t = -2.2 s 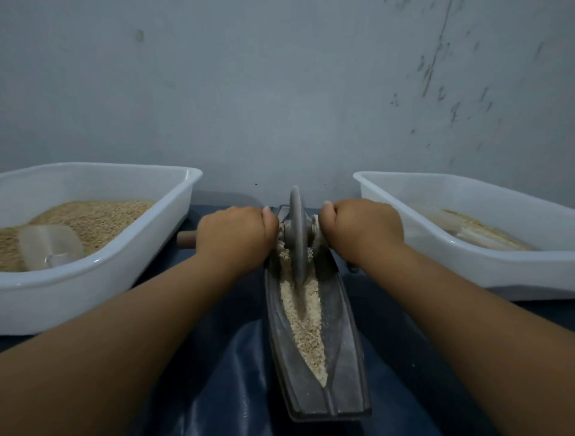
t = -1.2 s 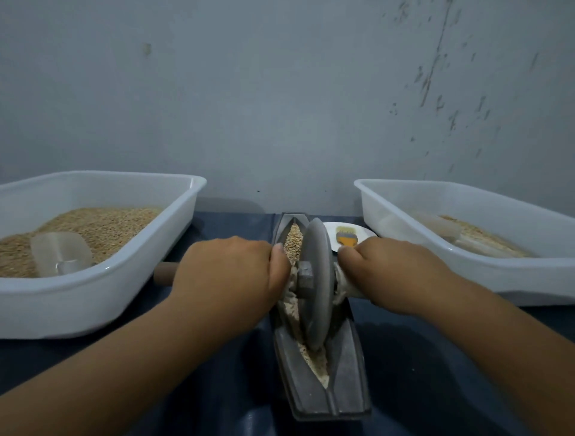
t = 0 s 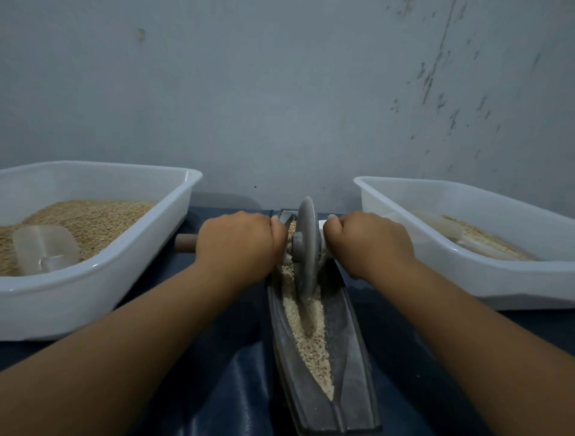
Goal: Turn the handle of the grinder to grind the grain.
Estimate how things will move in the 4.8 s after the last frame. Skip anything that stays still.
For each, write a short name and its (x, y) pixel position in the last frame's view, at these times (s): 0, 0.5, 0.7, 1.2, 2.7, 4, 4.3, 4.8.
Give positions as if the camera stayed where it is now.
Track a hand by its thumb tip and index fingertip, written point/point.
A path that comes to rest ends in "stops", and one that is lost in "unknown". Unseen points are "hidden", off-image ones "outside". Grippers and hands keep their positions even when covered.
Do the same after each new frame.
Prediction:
metal grinding wheel with wooden axle handle: (307, 248) (319, 285) (307, 254) (321, 288) (323, 292) (311, 261) (320, 291) (310, 261)
left hand: (261, 232)/(264, 220) (269, 257)/(259, 251) (258, 242)/(262, 226) (285, 260)/(252, 275) (285, 271)/(252, 272) (261, 246)/(271, 225) (247, 299)/(259, 271) (262, 246)/(267, 230)
right hand: (338, 221)/(350, 244) (358, 270)/(363, 264) (333, 219)/(349, 250) (361, 270)/(350, 245) (371, 284)/(354, 259) (340, 229)/(354, 260) (362, 269)/(348, 248) (338, 229)/(352, 260)

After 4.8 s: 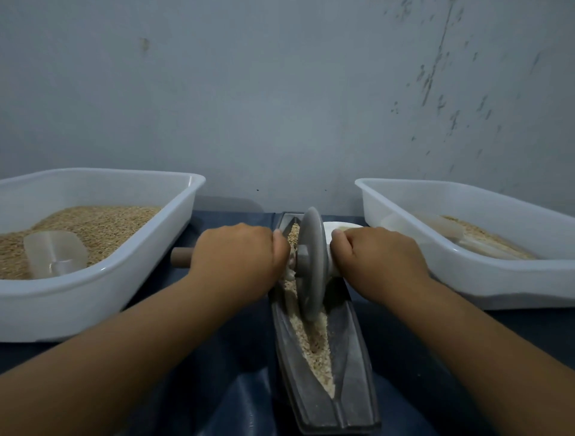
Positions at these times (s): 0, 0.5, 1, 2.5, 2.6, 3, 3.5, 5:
metal grinding wheel with wooden axle handle: (312, 263) (309, 258) (327, 294) (329, 291) (323, 287) (309, 257) (307, 262) (313, 269)
left hand: (264, 248)/(269, 232) (275, 225)/(257, 248) (265, 279)/(249, 264) unknown
right hand: (339, 231)/(353, 261) (337, 220)/(349, 254) (361, 277)/(367, 243) (345, 242)/(373, 280) (351, 249)/(376, 241) (333, 222)/(351, 254) (335, 219)/(354, 252) (351, 238)/(370, 237)

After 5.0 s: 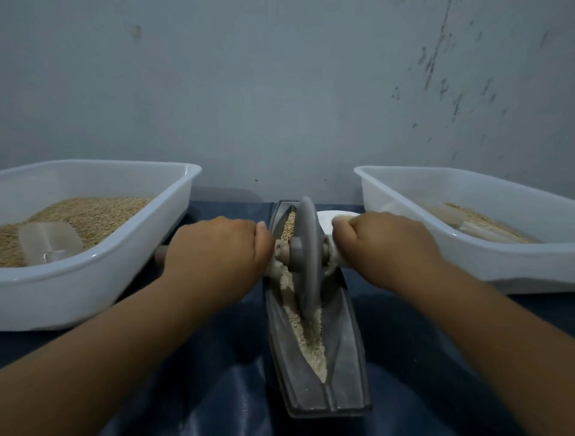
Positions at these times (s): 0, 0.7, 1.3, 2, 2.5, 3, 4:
metal grinding wheel with wooden axle handle: (308, 255) (312, 267) (320, 281) (329, 282) (308, 243) (307, 251) (302, 231)
left hand: (262, 240)/(256, 230) (237, 265)/(245, 254) (253, 261)/(238, 251) (245, 276)/(257, 260) (254, 232)/(257, 226) (267, 229)/(248, 240) (258, 199)/(249, 212)
right hand: (347, 224)/(367, 223) (352, 229)/(362, 235) (355, 254)/(367, 253) (357, 246)/(365, 269) (342, 212)/(355, 243) (335, 211)/(356, 243) (342, 198)/(352, 230)

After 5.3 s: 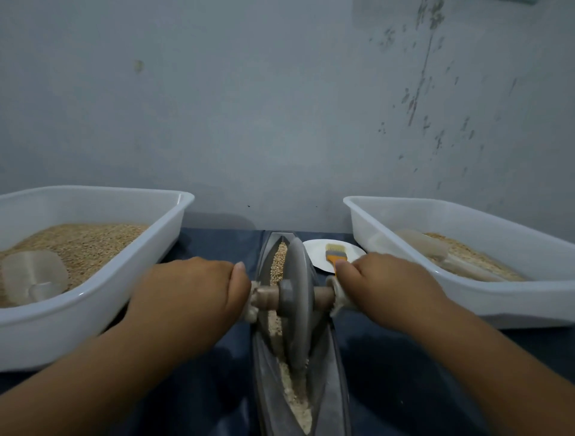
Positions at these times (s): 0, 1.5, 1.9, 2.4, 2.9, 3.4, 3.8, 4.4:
metal grinding wheel with wooden axle handle: (297, 300) (305, 318) (289, 272) (299, 317) (294, 274) (300, 304) (303, 298) (296, 276)
left hand: (209, 310)/(214, 294) (193, 344)/(218, 288) (226, 267)/(233, 249) (235, 273)/(211, 313) (242, 240)/(231, 256) (242, 264)/(215, 298) (247, 260)/(230, 277) (253, 233)/(236, 254)
right hand: (340, 255)/(361, 279) (347, 277)/(372, 311) (331, 236)/(344, 263) (347, 270)/(376, 313) (334, 238)/(340, 270) (342, 262)/(365, 303) (345, 267)/(365, 306) (336, 248)/(350, 274)

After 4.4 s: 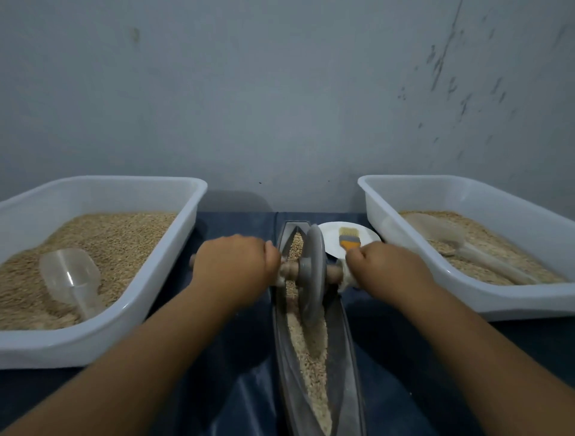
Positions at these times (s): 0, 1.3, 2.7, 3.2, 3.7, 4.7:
metal grinding wheel with wooden axle handle: (313, 273) (310, 254) (309, 259) (309, 297) (314, 301) (307, 281)
left hand: (270, 235)/(254, 253) (270, 224)/(262, 233) (269, 225)/(262, 246) (264, 269)/(249, 301) (268, 268)/(249, 300) (265, 248)/(253, 274)
right hand: (351, 245)/(364, 269) (348, 225)/(351, 253) (349, 227)/(352, 257) (348, 253)/(365, 288) (353, 264)/(371, 296) (348, 241)/(359, 274)

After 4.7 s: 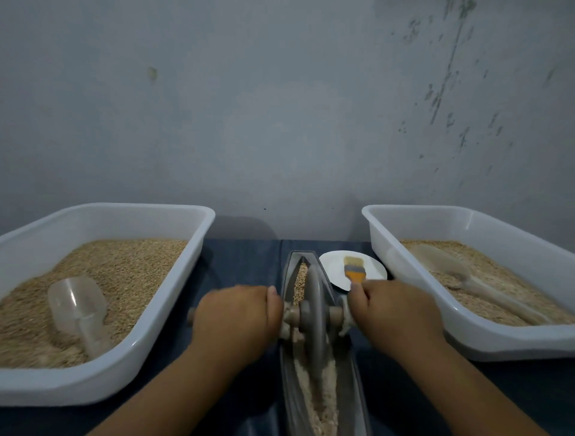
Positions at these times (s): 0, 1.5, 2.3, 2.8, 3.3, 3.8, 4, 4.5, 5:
metal grinding wheel with wooden axle handle: (314, 316) (316, 296) (316, 294) (327, 356) (320, 323) (320, 306) (322, 309) (324, 339) (320, 337)
left hand: (273, 282)/(260, 309) (280, 268)/(268, 291) (279, 267)/(267, 287) (280, 316)/(259, 353) (278, 291)/(263, 318) (283, 270)/(268, 299) (286, 274)/(269, 302) (284, 299)/(265, 333) (279, 305)/(260, 335)
right hand: (356, 277)/(367, 310) (351, 264)/(361, 295) (351, 262)/(360, 295) (367, 308)/(382, 339) (352, 286)/(368, 322) (355, 273)/(364, 305) (359, 279)/(365, 310) (363, 303)/(375, 335) (355, 290)/(371, 329)

